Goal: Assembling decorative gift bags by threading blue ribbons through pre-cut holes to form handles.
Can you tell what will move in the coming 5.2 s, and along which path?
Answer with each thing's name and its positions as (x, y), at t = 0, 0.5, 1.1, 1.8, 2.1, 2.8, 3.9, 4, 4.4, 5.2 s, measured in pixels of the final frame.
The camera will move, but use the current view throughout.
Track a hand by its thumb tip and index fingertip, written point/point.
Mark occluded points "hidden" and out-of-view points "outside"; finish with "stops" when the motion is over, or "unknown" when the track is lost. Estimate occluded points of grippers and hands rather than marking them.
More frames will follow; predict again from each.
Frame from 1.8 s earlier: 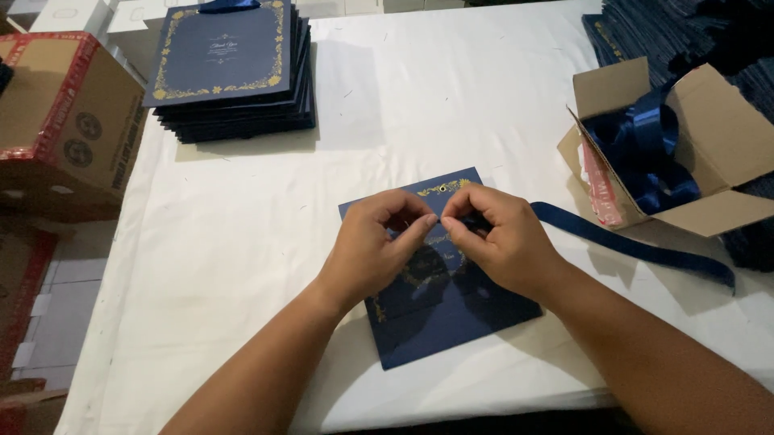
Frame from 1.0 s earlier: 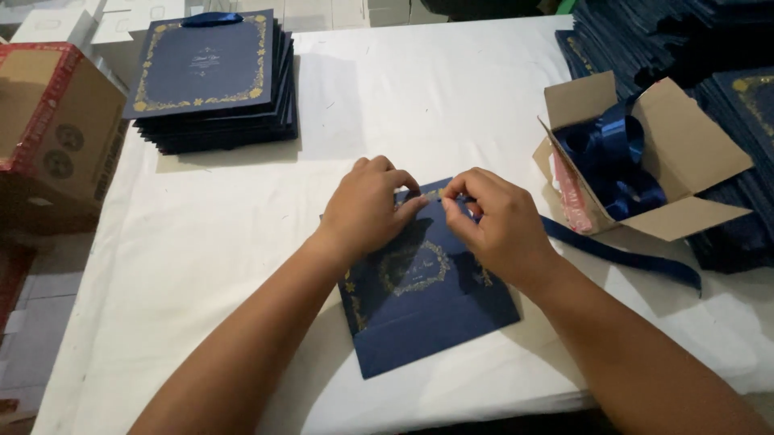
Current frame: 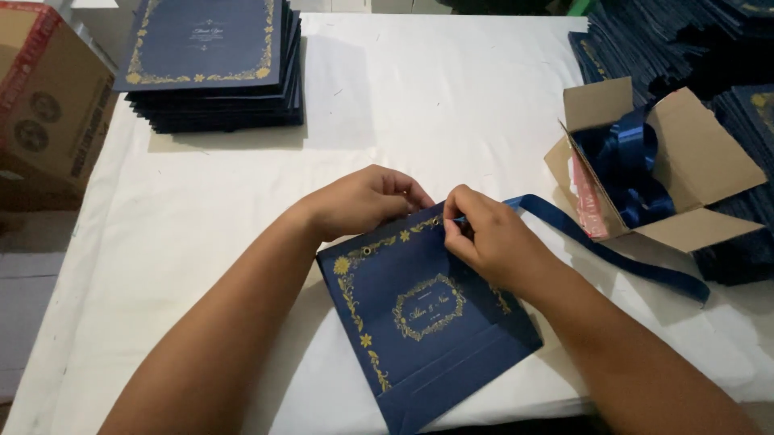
navy gift bag with gold floral print: (428, 312) (432, 317) (437, 322) (422, 316) (423, 316) (426, 317) (428, 325) (438, 326) (487, 339) (465, 330)
blue satin ribbon: (580, 237) (580, 236) (585, 241) (558, 246) (564, 251) (426, 192) (371, 176) (367, 177) (448, 232) (463, 249)
left hand: (411, 211)/(435, 218) (428, 227)/(437, 218) (424, 221)/(435, 216) (382, 157)/(389, 136) (446, 242)/(444, 210) (388, 127)/(412, 132) (295, 58)/(344, 72) (259, 53)/(318, 69) (440, 203)/(486, 212) (435, 226)/(415, 226)
right hand: (444, 220)/(450, 226) (439, 223)/(448, 229) (432, 242)/(432, 206) (456, 240)/(432, 186) (459, 216)/(448, 181) (440, 211)/(475, 228) (408, 258)/(402, 207) (419, 251)/(412, 204) (493, 247)/(445, 201) (472, 218)/(472, 173)

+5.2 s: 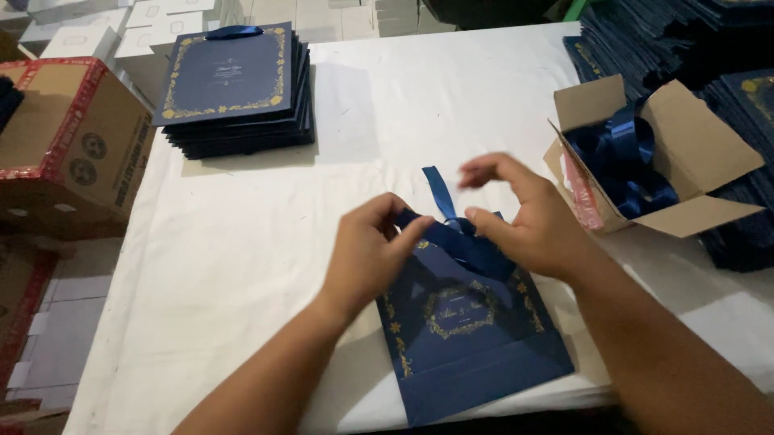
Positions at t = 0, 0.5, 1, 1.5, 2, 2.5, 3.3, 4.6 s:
blue satin ribbon: (460, 243) (432, 224) (457, 228) (461, 224) (451, 218) (445, 215) (450, 223) (449, 225)
left hand: (432, 223)/(415, 225) (437, 222)/(421, 237) (448, 228)/(449, 235) (412, 200)/(426, 201) (435, 222)/(439, 210) (431, 219)/(436, 210) (419, 229)/(431, 225) (427, 222)/(432, 228)
right hand: (464, 213)/(462, 172) (439, 221)/(431, 181) (479, 212)/(443, 205) (441, 224)/(439, 215) (448, 220)/(444, 213) (447, 221)/(441, 222) (445, 228)/(436, 225) (440, 229)/(440, 222)

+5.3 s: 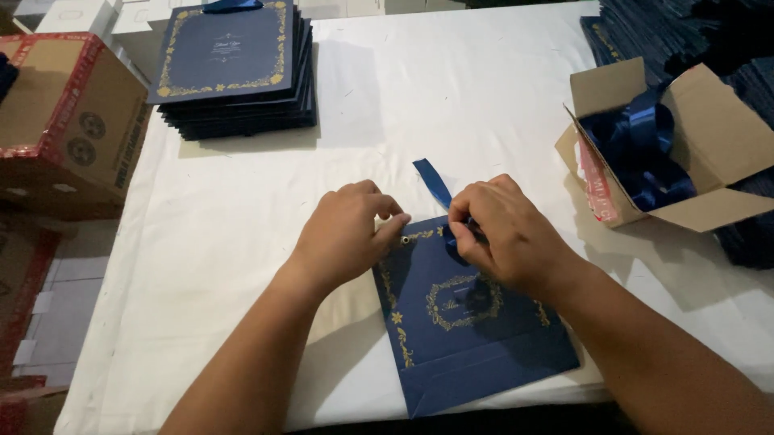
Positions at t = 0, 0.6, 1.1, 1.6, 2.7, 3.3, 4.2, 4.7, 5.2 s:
navy gift bag with gold floral print: (469, 309) (477, 311) (480, 317) (480, 315) (491, 322) (467, 335) (448, 328) (454, 328) (453, 323)
blue satin ribbon: (451, 230) (449, 209) (444, 208) (450, 209) (448, 238) (444, 258) (434, 251) stops
left hand: (403, 213)/(398, 214) (413, 234)/(412, 243) (405, 221)/(425, 237) (420, 256)/(430, 253) (410, 224)/(374, 253) (396, 202)/(385, 213) (395, 207)/(382, 215) (394, 199)/(380, 209) (413, 155)/(408, 151)
right hand: (447, 224)/(453, 224) (429, 241)/(430, 240) (432, 246)/(437, 249) (429, 256)/(440, 260) (477, 189)/(487, 202) (457, 197)/(461, 204) (457, 205)/(465, 212) (477, 164)/(475, 175) (438, 162)/(439, 156)

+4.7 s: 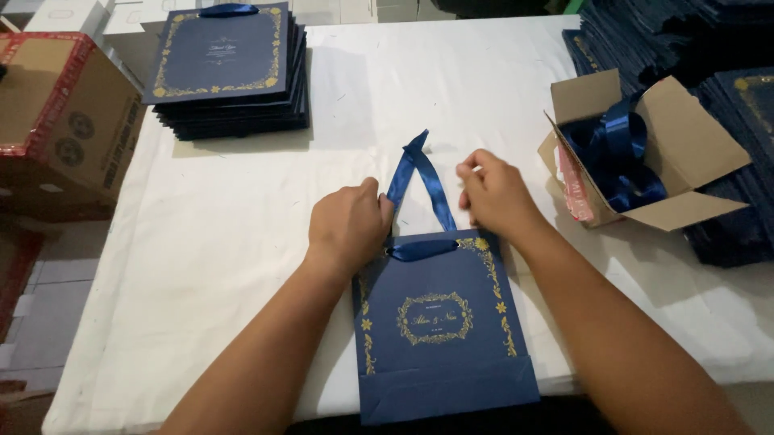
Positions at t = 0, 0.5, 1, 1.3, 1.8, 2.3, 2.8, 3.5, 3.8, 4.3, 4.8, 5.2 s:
navy gift bag with gold floral print: (440, 324) (439, 319) (439, 319) (439, 319) (439, 319) (440, 318) (433, 312) (416, 307) (414, 295) (420, 242) (420, 247) (400, 262)
blue satin ribbon: (423, 249) (425, 247) (425, 240) (427, 240) (428, 238) (426, 239) (418, 231) (407, 221) (396, 214) (412, 162) (410, 167) (405, 173)
left hand: (383, 201)/(370, 211) (401, 159)/(397, 156) (409, 154)/(413, 152) (418, 158)/(424, 156) (400, 139)/(408, 122) (422, 163)/(422, 153) (403, 136)/(398, 150) (395, 124)/(393, 133) (381, 116)/(381, 123) (397, 127)/(371, 101) (403, 170)/(390, 102) (389, 175)/(383, 105)
right hand: (462, 168)/(460, 179) (425, 166)/(427, 161) (417, 147)/(420, 148) (419, 146)/(421, 138) (422, 140)/(412, 147) (412, 161)/(409, 168) (415, 180)/(409, 176) (394, 191)/(415, 174) (404, 187)/(406, 179) (437, 148)/(429, 156) (406, 159)/(416, 172) (398, 176)/(403, 179)

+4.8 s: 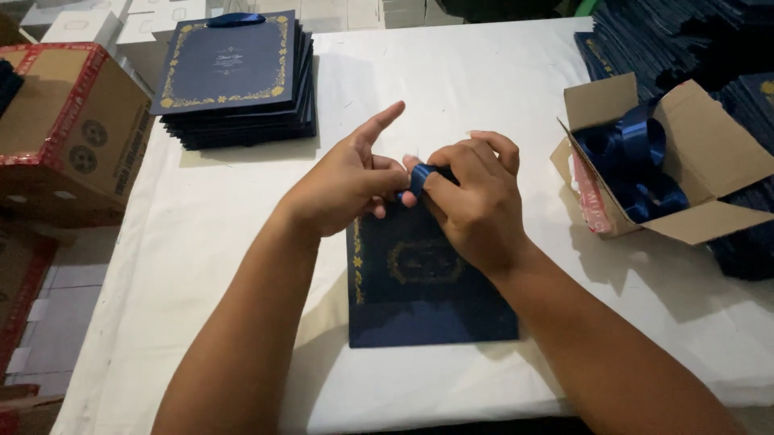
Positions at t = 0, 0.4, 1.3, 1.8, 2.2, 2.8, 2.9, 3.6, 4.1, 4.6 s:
navy gift bag with gold floral print: (429, 262) (409, 277) (410, 267) (414, 266) (414, 266) (414, 266) (414, 266) (414, 271) (411, 275) (416, 270)
left hand: (412, 181)/(398, 111) (398, 187)/(391, 115) (416, 169)/(420, 92) (416, 160)/(407, 90) (427, 168)/(429, 104) (429, 156)/(431, 149) (429, 160)/(431, 151) (415, 162)/(419, 165) (415, 150)/(418, 154) (413, 145)/(416, 148)
right hand: (415, 171)/(425, 185) (407, 188)/(412, 191) (442, 167)/(432, 173) (428, 164)/(423, 172) (426, 167)/(433, 147) (439, 161)/(436, 159) (439, 159)/(441, 153) (429, 169)/(422, 166) (419, 179)/(420, 163) (420, 164)/(417, 164)

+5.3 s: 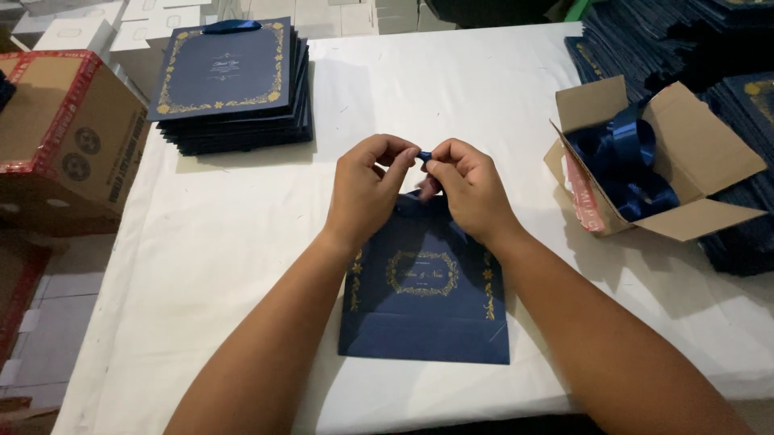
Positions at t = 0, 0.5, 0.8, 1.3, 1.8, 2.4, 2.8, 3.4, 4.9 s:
navy gift bag with gold floral print: (422, 274) (425, 281) (423, 282) (418, 280) (405, 281) stops
blue satin ribbon: (417, 196) (420, 200) (417, 203) (435, 192) (427, 176) (426, 174) (427, 168) (433, 169) (433, 171)
left hand: (414, 149)/(417, 152) (405, 140)/(417, 130) (421, 148)/(423, 145) (448, 178)/(446, 147) (425, 176)/(434, 175) (425, 175)/(435, 177) stops
right hand: (430, 162)/(422, 172) (433, 153)/(423, 164) (429, 157)/(420, 166) (432, 155)/(439, 148) (438, 174)/(435, 169) (449, 170)/(449, 162) (449, 153)/(445, 154) (453, 153)/(454, 153) (456, 144)/(456, 151)

